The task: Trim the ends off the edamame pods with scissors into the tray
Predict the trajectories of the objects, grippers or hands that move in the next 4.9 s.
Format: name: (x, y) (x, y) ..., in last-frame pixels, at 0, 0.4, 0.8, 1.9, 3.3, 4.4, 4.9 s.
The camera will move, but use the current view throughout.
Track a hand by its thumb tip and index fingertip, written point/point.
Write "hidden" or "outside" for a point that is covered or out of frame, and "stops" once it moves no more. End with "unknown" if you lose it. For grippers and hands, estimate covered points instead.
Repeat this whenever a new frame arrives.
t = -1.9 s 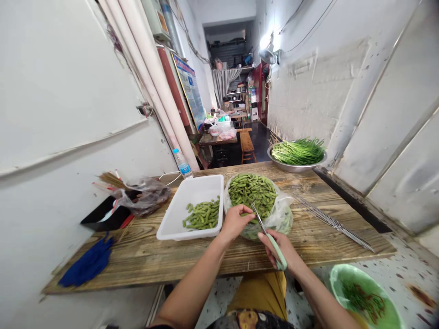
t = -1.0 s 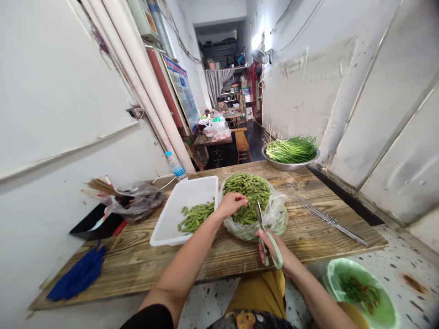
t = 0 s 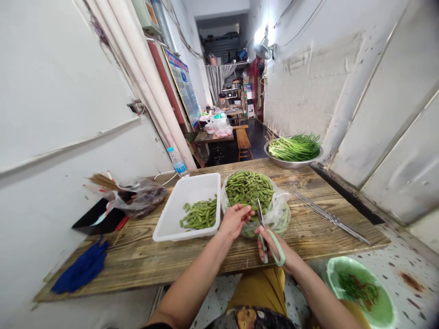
green edamame pod: hidden hidden hidden (253, 210) (218, 203) hidden hidden
left hand: (252, 206)/(245, 208) (241, 206)/(237, 208) (246, 189)/(249, 191) (254, 212)/(254, 210) (222, 203)/(221, 198) (252, 213)/(253, 210) (255, 218)/(254, 215)

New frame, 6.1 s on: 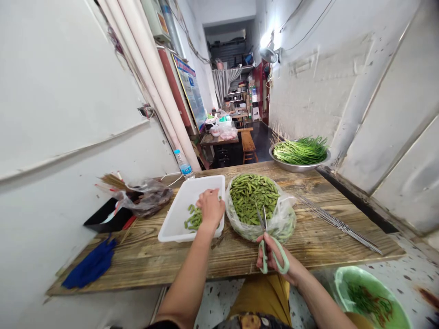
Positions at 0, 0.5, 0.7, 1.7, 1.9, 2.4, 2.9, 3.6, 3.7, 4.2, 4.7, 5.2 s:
green edamame pod: hidden hidden hidden (249, 212) (252, 217) (251, 220) (249, 222) hidden hidden hidden hidden hidden
left hand: (220, 199)/(220, 190) (259, 189)/(258, 191) (254, 194)/(254, 197) (251, 207)/(248, 208) (254, 213)/(254, 211) (253, 215)/(254, 221) (251, 218)/(252, 226) (252, 186)/(249, 188) (253, 186)/(249, 187) (259, 212)/(259, 217) (258, 218)/(256, 223) (251, 213)/(250, 211)
right hand: (264, 233)/(259, 242) (269, 235)/(264, 242) (268, 231)/(264, 240) (259, 233)/(263, 242) (258, 235)/(262, 241) (258, 233)/(259, 240) (254, 237)/(260, 245) (266, 234)/(262, 242) (267, 234)/(264, 242) (262, 231)/(263, 239) unknown

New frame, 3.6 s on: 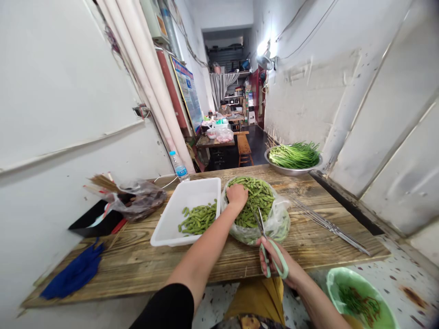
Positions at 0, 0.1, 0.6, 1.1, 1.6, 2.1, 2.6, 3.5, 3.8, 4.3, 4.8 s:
green edamame pod: hidden hidden hidden hidden hidden hidden hidden (251, 219) (251, 221) (253, 216) (219, 207)
left hand: (248, 189)/(245, 191) (248, 189)/(245, 190) (254, 214)/(254, 219) (254, 220)/(251, 225) (247, 215)/(246, 214) (245, 216)/(243, 215) unknown

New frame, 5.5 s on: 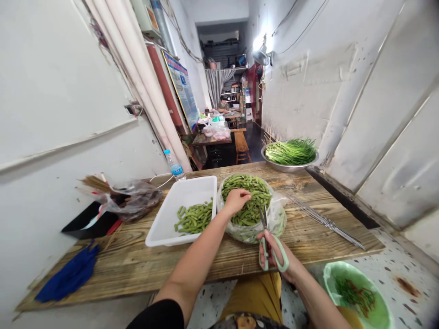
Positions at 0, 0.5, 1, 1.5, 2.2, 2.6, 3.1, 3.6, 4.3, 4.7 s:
scissors with pale green handles: (266, 234) (259, 233) (258, 234) (257, 235) (262, 238) (259, 234) (258, 234) (257, 235) (256, 233) (257, 238)
green edamame pod: hidden hidden hidden hidden hidden (246, 219) (245, 214) (247, 219) (209, 201) hidden
left hand: (250, 197)/(252, 196) (251, 215)/(249, 217) (247, 208)/(242, 211) (238, 209)/(236, 210) (237, 187)/(239, 189) (250, 216)/(249, 217) (246, 210)/(239, 210) (249, 213)/(242, 216) (211, 205)/(212, 198) (234, 180)/(233, 181)
right hand: (263, 230)/(258, 237) (249, 233)/(254, 241) (251, 232)/(250, 240) (249, 233)/(251, 242) (257, 237)/(257, 246) (251, 232)/(253, 241) stops

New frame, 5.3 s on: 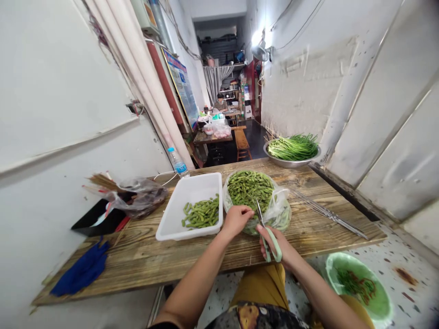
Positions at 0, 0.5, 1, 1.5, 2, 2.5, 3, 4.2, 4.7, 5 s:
green edamame pod: hidden hidden hidden hidden hidden (255, 210) (254, 206) (256, 208) (214, 196) hidden
left hand: (252, 211)/(255, 214) (251, 210)/(250, 212) (251, 205)/(249, 209) (255, 204)/(253, 209) (236, 204)/(241, 200) (254, 209)/(257, 210) (255, 207)/(255, 208) (257, 208)/(252, 208) (219, 198)/(219, 196) (236, 196)/(238, 200)
right hand: (256, 224)/(259, 235) (252, 229)/(258, 236) (255, 222)/(258, 234) (255, 223)/(257, 233) (265, 218)/(260, 226) (260, 225)/(262, 234) (260, 228)/(264, 235) (264, 221)/(263, 230) (265, 219)/(261, 229) (261, 228)/(257, 235)

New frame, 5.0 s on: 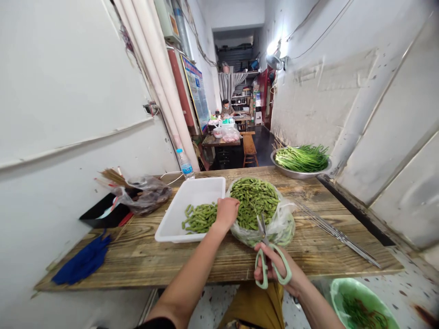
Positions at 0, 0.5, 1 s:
green edamame pod: hidden (252, 214) (258, 224)
left hand: (238, 205)/(240, 209) (254, 213)/(255, 213) (261, 225)/(260, 225)
right hand: (260, 244)/(256, 250) (264, 245)/(264, 243) (263, 251)/(267, 253)

